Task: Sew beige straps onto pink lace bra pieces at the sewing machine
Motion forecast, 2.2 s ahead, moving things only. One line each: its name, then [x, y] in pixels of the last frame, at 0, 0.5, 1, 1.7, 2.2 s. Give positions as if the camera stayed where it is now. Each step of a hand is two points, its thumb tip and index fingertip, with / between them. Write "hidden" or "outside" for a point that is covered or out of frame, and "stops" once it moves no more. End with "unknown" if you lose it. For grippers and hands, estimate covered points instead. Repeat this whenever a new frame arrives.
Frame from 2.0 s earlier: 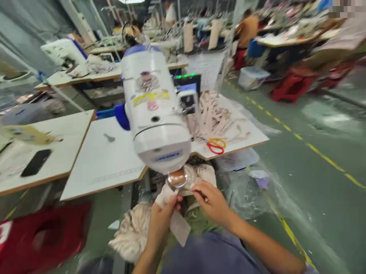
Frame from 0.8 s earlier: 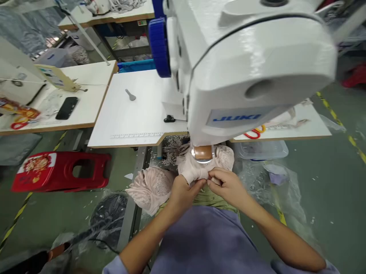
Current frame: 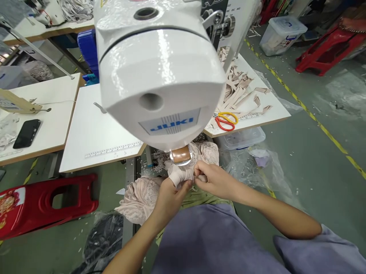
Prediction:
pink lace bra piece: [189, 167] [189, 170] [183, 173] [168, 164] [171, 163]
left hand: [192, 179]/[194, 183] [192, 176]/[188, 180] [184, 182]/[183, 177] [181, 184]/[180, 162] [180, 174]/[184, 156]
right hand: [198, 179]/[197, 177] [193, 177]/[193, 181] [195, 177]/[192, 179] [189, 155]/[196, 152] [187, 152]/[183, 151]

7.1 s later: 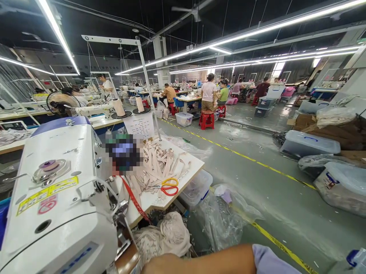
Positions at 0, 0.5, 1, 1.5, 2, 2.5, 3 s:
red and yellow scissors: [166, 186] [166, 186] [171, 195] outside outside outside outside

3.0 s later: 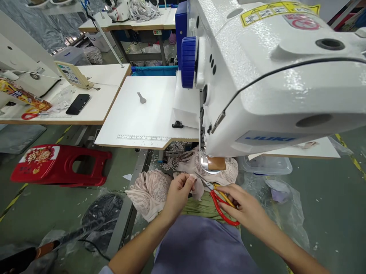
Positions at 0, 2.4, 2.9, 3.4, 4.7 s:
pink lace bra piece: [200, 179] [188, 178] [183, 181] [212, 173] [210, 170]
red and yellow scissors: [220, 200] hidden hidden [267, 132] [267, 132]
left hand: [196, 175]/[192, 187] [211, 185]/[211, 163] [210, 185]/[211, 163] [210, 182]/[201, 156] [215, 185]/[212, 160]

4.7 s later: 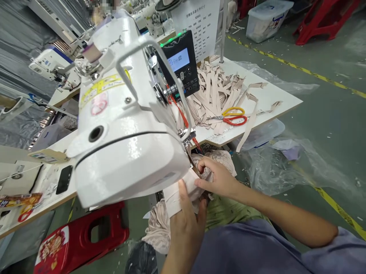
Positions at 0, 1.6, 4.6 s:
pink lace bra piece: [186, 190] [220, 164] [225, 186]
left hand: [200, 200]/[180, 181] [197, 188]/[196, 178] [231, 195]/[235, 209]
right hand: [193, 179]/[200, 174] [278, 140]/[282, 139] [224, 186]/[219, 181]

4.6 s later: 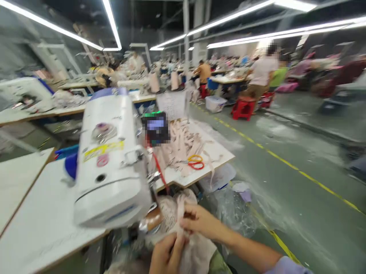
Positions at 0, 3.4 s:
pink lace bra piece: [180, 225] [165, 243]
left hand: [185, 233]/[188, 251] [144, 236]/[151, 228]
right hand: [177, 223]/[176, 220] [150, 197]/[149, 197]

